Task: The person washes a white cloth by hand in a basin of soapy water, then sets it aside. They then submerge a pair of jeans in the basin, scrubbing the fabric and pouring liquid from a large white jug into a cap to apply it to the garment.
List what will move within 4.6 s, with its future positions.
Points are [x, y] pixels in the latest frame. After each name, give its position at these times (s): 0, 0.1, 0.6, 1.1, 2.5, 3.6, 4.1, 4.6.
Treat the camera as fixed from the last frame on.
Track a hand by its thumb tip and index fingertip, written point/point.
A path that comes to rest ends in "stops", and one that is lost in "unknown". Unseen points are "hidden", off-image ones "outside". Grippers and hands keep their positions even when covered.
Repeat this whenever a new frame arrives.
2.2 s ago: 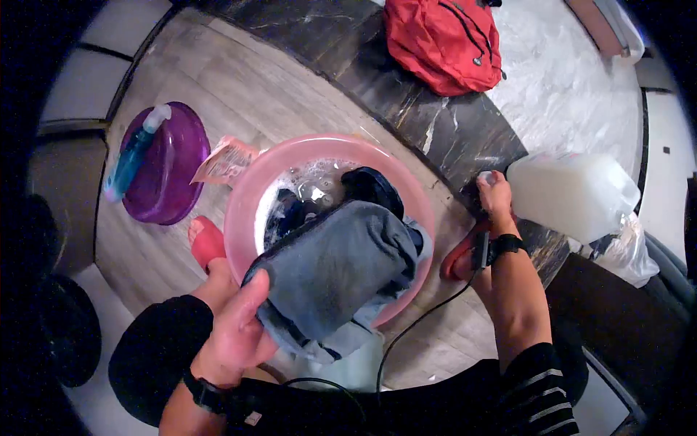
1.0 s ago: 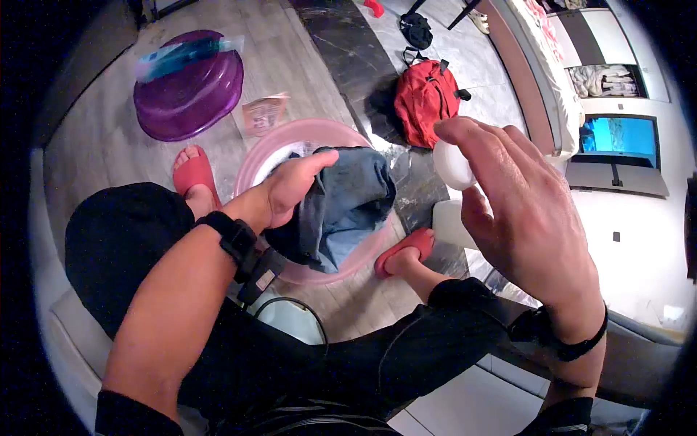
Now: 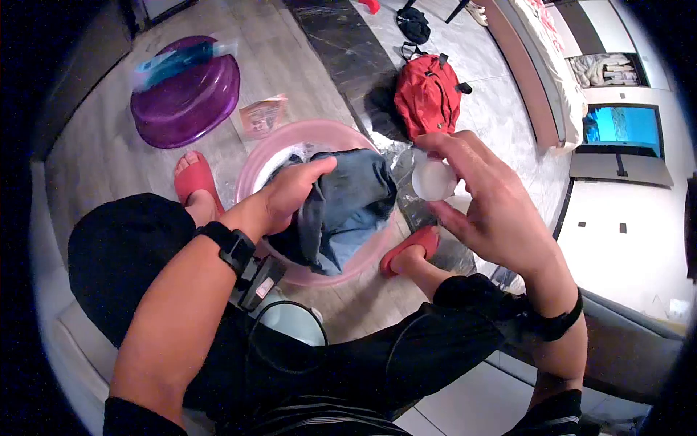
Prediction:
small white cap: [433, 180] [440, 178] [475, 202] [482, 198] [418, 208] [447, 215] [421, 212] [418, 218]
large white jug: [462, 198] [462, 198] [462, 198] [462, 198] [462, 198] [548, 231] [521, 214] [528, 214]
left hand: [333, 163]/[355, 175] [334, 164]/[352, 178] [337, 166]/[354, 178] [355, 170]/[361, 181] [358, 174]/[352, 178] [441, 224]/[436, 208] [417, 222]/[425, 202] [414, 223]/[419, 212]
right hand: [442, 203]/[431, 145] [440, 202]/[435, 145] [469, 198]/[474, 194] [476, 199]/[482, 194] [420, 198]/[427, 201] [530, 216]/[522, 216] stops

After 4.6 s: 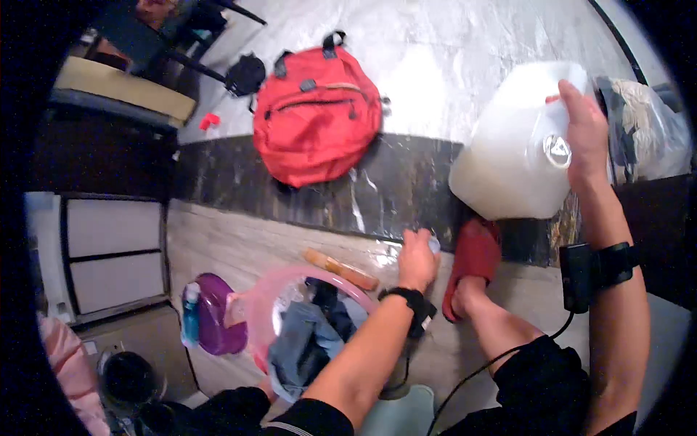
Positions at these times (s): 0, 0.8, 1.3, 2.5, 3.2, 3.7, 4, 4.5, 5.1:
small white cap: [432, 245] [422, 309] [467, 287] [450, 330] [443, 330] [439, 337] [438, 340] [439, 337] [456, 317]
large white jug: [517, 147] [518, 168] [506, 194] [488, 239] [475, 257] [472, 260] [471, 261] [471, 261] [487, 233]
left hand: [434, 255]/[427, 237] [429, 322]/[414, 290] [476, 307]/[460, 273] [462, 343]/[445, 319] [448, 339]/[435, 320] [449, 350]/[435, 326] [445, 350]/[434, 332] [449, 349]/[435, 328] [469, 332]/[455, 308]
right hand: [563, 84]/[552, 95] [556, 104]/[547, 109] [528, 148]/[522, 148] [494, 224]/[495, 216] [475, 251]/[480, 240] [472, 257]/[478, 247] [470, 260]/[476, 252] [471, 261]/[478, 247] [508, 203]/[504, 200]

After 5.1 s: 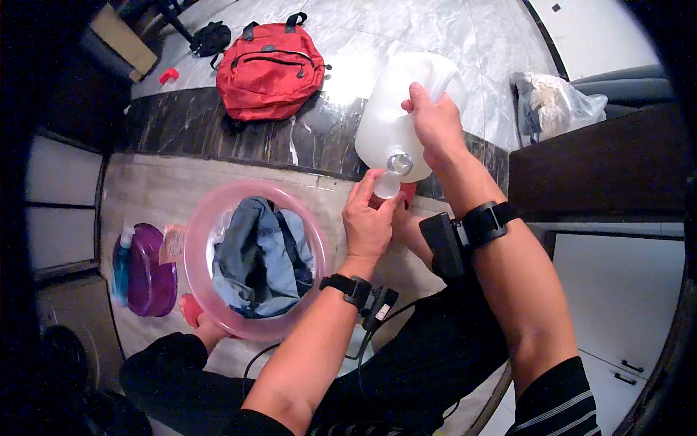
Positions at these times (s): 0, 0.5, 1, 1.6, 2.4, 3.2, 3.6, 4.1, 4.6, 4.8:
blue jeans: [261, 257] [261, 257] [261, 257] [261, 257] [259, 274] [208, 289] [201, 295] [201, 297] [197, 295] [196, 292]
small white cap: [386, 184] [388, 169] [223, 233] [137, 320] [101, 262] [122, 272] [140, 288] [138, 292] [144, 283] [147, 281]
large white jug: [403, 116] [413, 100] [414, 95] stops
left hand: [398, 195]/[384, 171] [405, 185]/[384, 158] [253, 249]/[227, 210] [181, 311]/[159, 283] [233, 260]/[234, 257] [160, 284]/[181, 267] [154, 293]/[174, 270] [156, 299]/[171, 273] [148, 297]/[165, 271] [148, 296]/[166, 270]
right hand: [414, 87]/[413, 98] [435, 61]/[434, 70] [441, 36]/[440, 49] [166, 334]/[156, 270] [140, 267]/[147, 217] [153, 287]/[153, 243] [171, 300]/[158, 264] [171, 301]/[156, 266] [178, 290]/[165, 254] [180, 290]/[167, 255]

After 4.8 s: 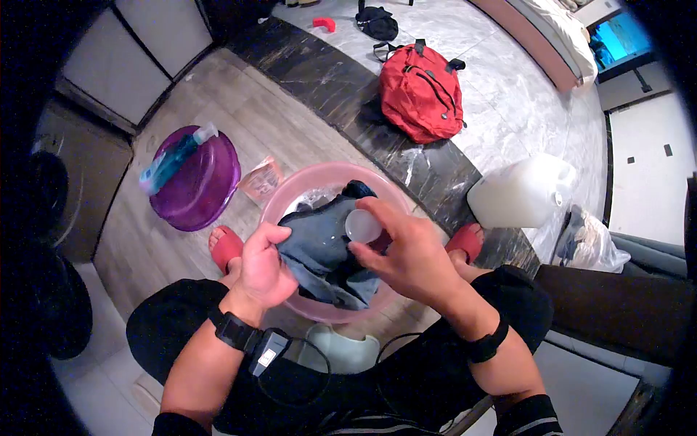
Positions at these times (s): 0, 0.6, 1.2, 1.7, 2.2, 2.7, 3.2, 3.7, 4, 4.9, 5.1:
blue jeans: [327, 251] [325, 254] [329, 248] [310, 264] [297, 276] [327, 250] [329, 240] [335, 272] [340, 281] [356, 228] [357, 221]
small white cap: [363, 226] [364, 221] [448, 165] [451, 215] [449, 220] [455, 219] stops
left hand: [284, 227]/[323, 214] [283, 223]/[318, 216] [272, 222]/[311, 214] [266, 224]/[286, 207] [280, 213]/[307, 199] [282, 207]/[321, 203] [272, 208]/[307, 203] [331, 168]/[343, 182] [314, 176]/[339, 189] [332, 197]/[358, 206] [334, 202]/[363, 215]
right hand: [358, 248]/[363, 208] [360, 243]/[364, 205] [443, 168]/[441, 153] [443, 212]/[450, 207] [441, 217]/[453, 214] [386, 166]/[375, 158] [402, 225]/[365, 212] [344, 189]/[346, 204] [337, 183]/[333, 204] [333, 226]/[334, 241] [335, 225]/[339, 243]

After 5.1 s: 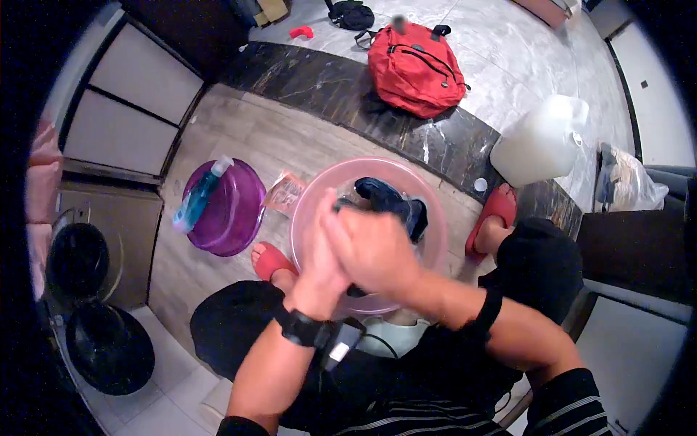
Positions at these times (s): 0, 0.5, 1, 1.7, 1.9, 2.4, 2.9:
blue jeans: [387, 209] [389, 216] [388, 218] [388, 222] [386, 259] [364, 233] [376, 243]
left hand: [334, 199]/[363, 204] [331, 203]/[359, 204] [337, 211]/[364, 214] [336, 201]/[375, 203] [343, 196]/[377, 190] [302, 182]/[327, 182] [334, 212]/[334, 211]
right hand: [337, 220]/[349, 236] [335, 236]/[343, 235] [328, 245]/[344, 252] [331, 246]/[346, 246] [365, 179]/[367, 181] [392, 156]/[373, 190] [390, 163]/[382, 159]

